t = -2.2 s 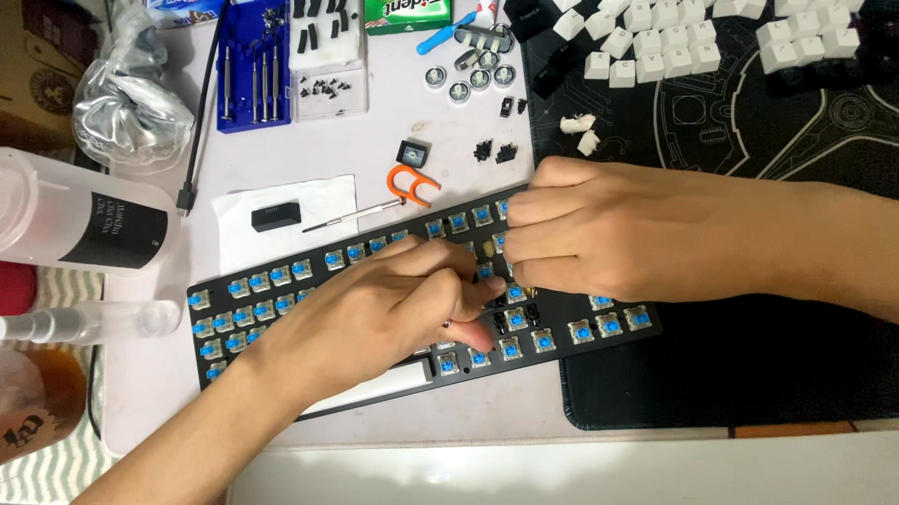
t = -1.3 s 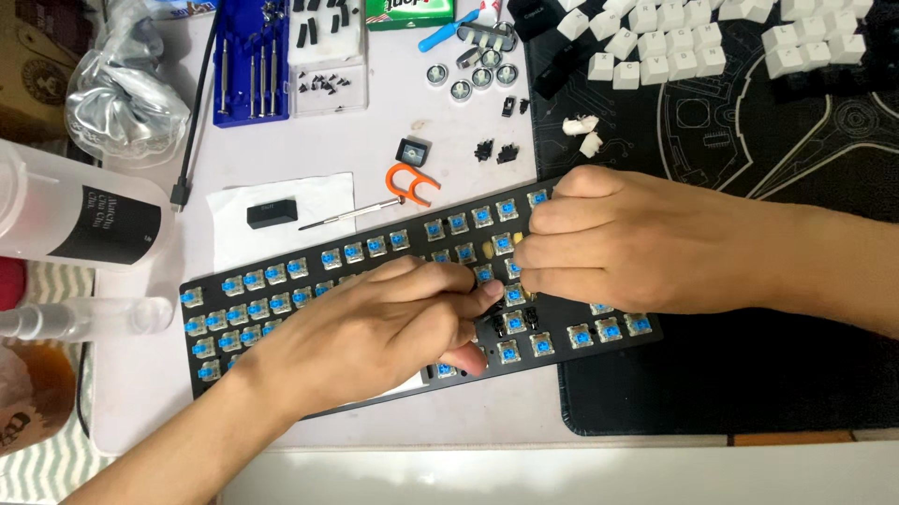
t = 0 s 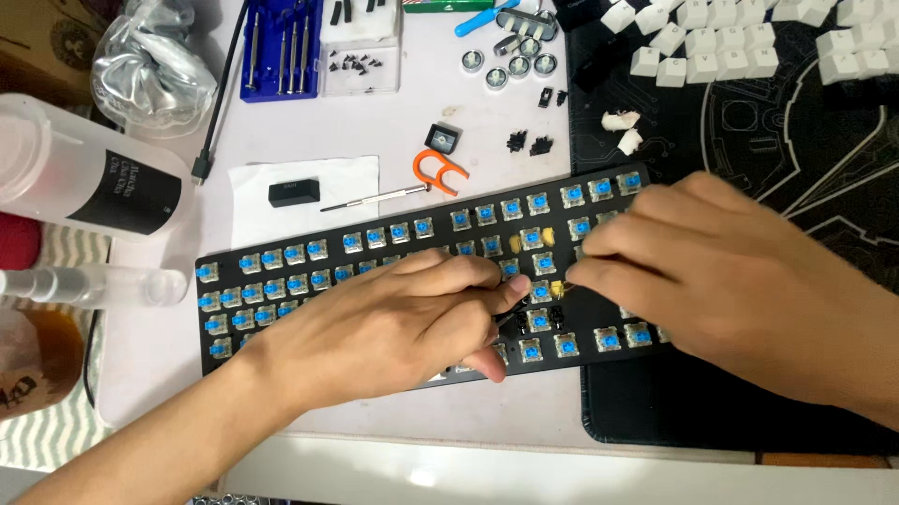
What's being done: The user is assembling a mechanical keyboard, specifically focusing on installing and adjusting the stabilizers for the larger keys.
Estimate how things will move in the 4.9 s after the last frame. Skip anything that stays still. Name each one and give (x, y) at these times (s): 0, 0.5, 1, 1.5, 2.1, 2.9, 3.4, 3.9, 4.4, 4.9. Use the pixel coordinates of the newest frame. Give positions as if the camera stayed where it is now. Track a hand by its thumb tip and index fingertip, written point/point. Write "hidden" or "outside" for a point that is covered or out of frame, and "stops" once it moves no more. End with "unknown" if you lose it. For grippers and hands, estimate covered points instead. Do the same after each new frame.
gold tweezers: hidden (653, 319) (605, 368) (586, 382) (586, 357) (585, 325) hidden hidden hidden hidden
black key stabilizer with wire: (514, 310) (507, 315) (509, 317) (504, 320) (502, 319) (511, 320) (511, 322) (505, 322) (505, 332) (504, 315)
left hand: (481, 322)/(484, 306) (489, 319)/(490, 305) (484, 316)/(475, 307) (486, 313)/(480, 305) (494, 326)/(476, 310) (500, 338)/(473, 322) (500, 336)/(467, 324) (497, 331)/(458, 326) (502, 340)/(460, 326) (504, 340)/(463, 325)
right hand: (617, 288)/(582, 273) (601, 325)/(574, 301) (563, 335)/(553, 339) (545, 340)/(544, 348) (535, 368)/(511, 346) (552, 313)/(540, 310) (563, 360)/(541, 348) (569, 333)/(546, 332) (567, 350)/(526, 340) (525, 353)/(514, 328)

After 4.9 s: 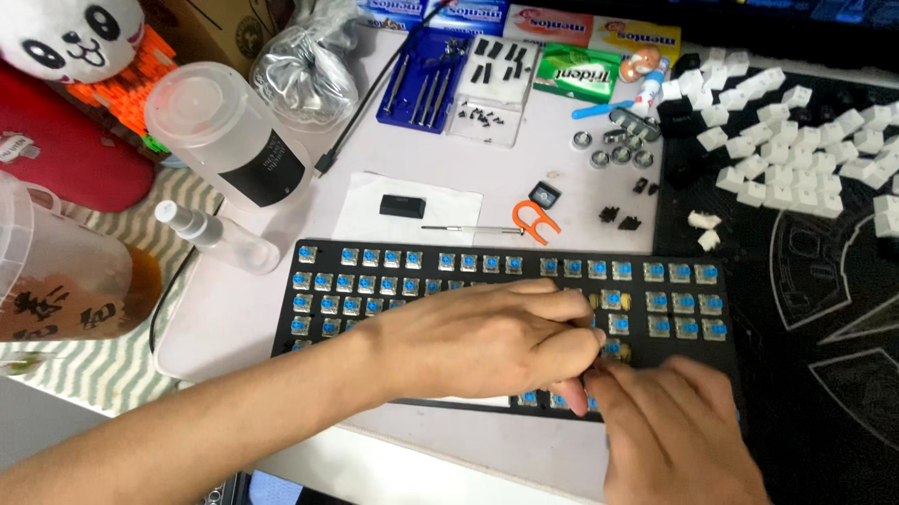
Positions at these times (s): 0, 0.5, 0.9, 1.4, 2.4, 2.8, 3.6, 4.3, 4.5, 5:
gold tweezers: hidden (680, 386) (696, 401) (729, 373) (736, 291) stops
small silver screwdriver: hidden hidden hidden hidden (587, 326) (618, 339) (678, 363) (801, 328) (839, 342) (740, 342)
left hand: (584, 383)/(554, 359) (578, 379)/(554, 365) (575, 371)/(553, 357) (587, 335)/(542, 343) (606, 360)/(570, 317) (602, 370)/(576, 339) (601, 353)/(610, 348) (593, 337)/(573, 327) (591, 351)/(557, 353) (593, 444)/(588, 355)
right hand: (603, 400)/(592, 375) (652, 376)/(631, 363) (655, 388)/(637, 373) (699, 368)/(673, 344) (625, 358)/(646, 365) (624, 343)/(619, 326) (696, 347)/(693, 308) (816, 281)/(786, 248) (875, 293)/(850, 282) (681, 365)/(656, 343)

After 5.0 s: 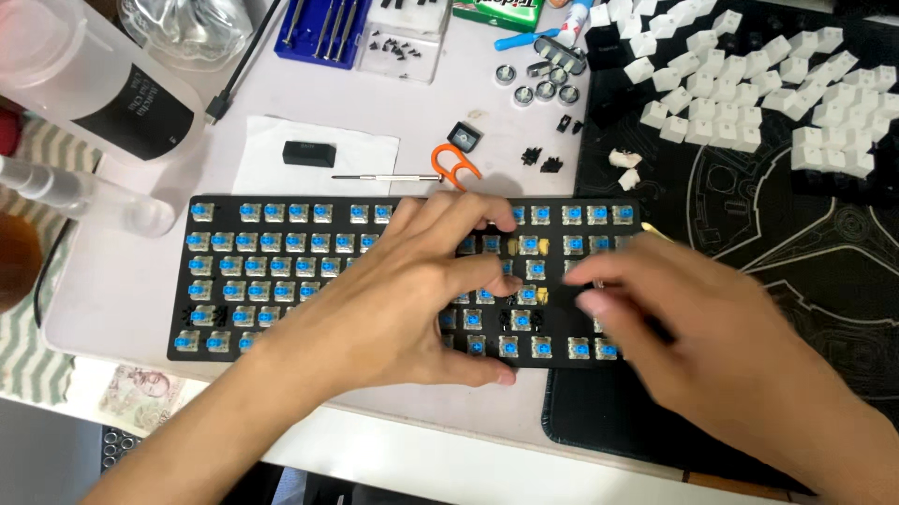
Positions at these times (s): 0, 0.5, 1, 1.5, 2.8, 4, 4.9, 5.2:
small silver screwdriver: (653, 283) (576, 287) (582, 299) hidden (575, 275) (531, 260) (559, 282) (567, 288)
left hand: (506, 391)/(503, 305) (500, 394)/(499, 301) (495, 393)/(498, 299) (506, 387)/(497, 303) (503, 378)/(494, 287) (503, 386)/(501, 295) stops
right hand: (594, 309)/(572, 289) (546, 308)/(548, 304) (558, 301)/(567, 292) (560, 305)/(576, 305) (560, 283)/(557, 274) (527, 261)/(518, 252) (596, 266)/(568, 255) (566, 308)/(565, 297)

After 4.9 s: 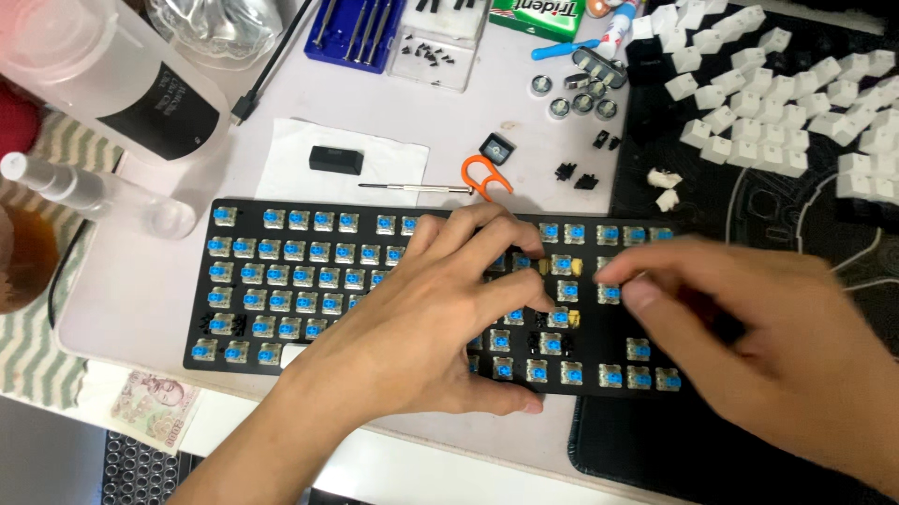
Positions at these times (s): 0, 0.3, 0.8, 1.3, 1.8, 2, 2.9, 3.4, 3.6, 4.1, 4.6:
small silver screwdriver: (592, 306) (599, 312) (588, 305) (591, 311) (579, 317) (580, 317) (572, 320) (574, 317) stops
left hand: (534, 413)/(536, 316) (538, 417)/(538, 319) (536, 414)/(542, 316) (543, 411)/(533, 320) (553, 375)/(552, 319) (545, 350)/(553, 317) (539, 339)/(543, 318) (545, 335)/(525, 325) stops
right hand: (638, 296)/(606, 282) (599, 333)/(595, 321) (580, 334)/(595, 332) (588, 332)/(602, 323) (578, 326)/(601, 322) (579, 324)/(603, 322) (590, 326)/(607, 334) (596, 332)/(596, 332) (591, 332)/(592, 325) (580, 319)/(611, 325) (579, 325)/(600, 320)

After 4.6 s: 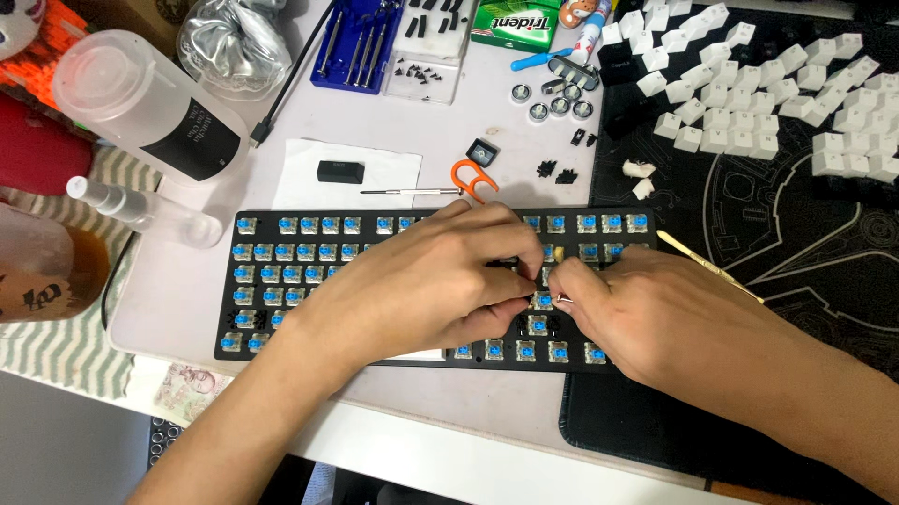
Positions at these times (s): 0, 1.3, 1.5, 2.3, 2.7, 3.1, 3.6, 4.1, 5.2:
left hand: (524, 308)/(511, 299) (517, 307)/(526, 301) (523, 317)/(530, 298) (526, 321)/(528, 306) (528, 325)/(531, 311) (530, 305)/(526, 301) (524, 306)/(525, 296) (523, 310)/(524, 302) (526, 321)/(520, 320)
right hand: (565, 308)/(586, 302) (568, 316)/(589, 303) (569, 319)/(588, 306) (566, 316)/(596, 309) (565, 317)/(587, 311) (564, 313)/(590, 308) (564, 315)/(579, 306) (568, 303)/(606, 325) (577, 316)/(574, 309)

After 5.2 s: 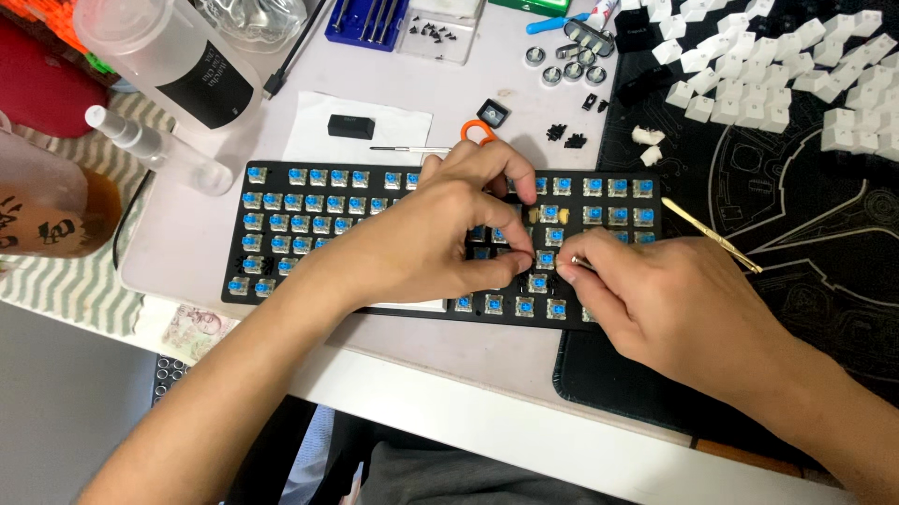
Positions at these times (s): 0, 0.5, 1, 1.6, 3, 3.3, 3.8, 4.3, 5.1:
small silver screwdriver: (580, 262) (569, 266) (575, 258) (583, 258) hidden hidden hidden (563, 274) (575, 280)
left hand: (528, 274)/(522, 274) (527, 270)/(525, 278) (520, 255)/(525, 260) (519, 278)/(523, 262) (515, 272)/(532, 253) (517, 277)/(530, 261) (527, 260)/(534, 258) (526, 261)/(530, 264) (530, 289)/(536, 275)
right hand: (578, 275)/(575, 268) (573, 274)/(596, 280) (575, 262)/(572, 272) (574, 263)/(571, 269) (610, 268)/(599, 280) (613, 266)/(600, 281) (594, 260)/(586, 271) (585, 257)/(592, 273) (583, 262)/(582, 268)

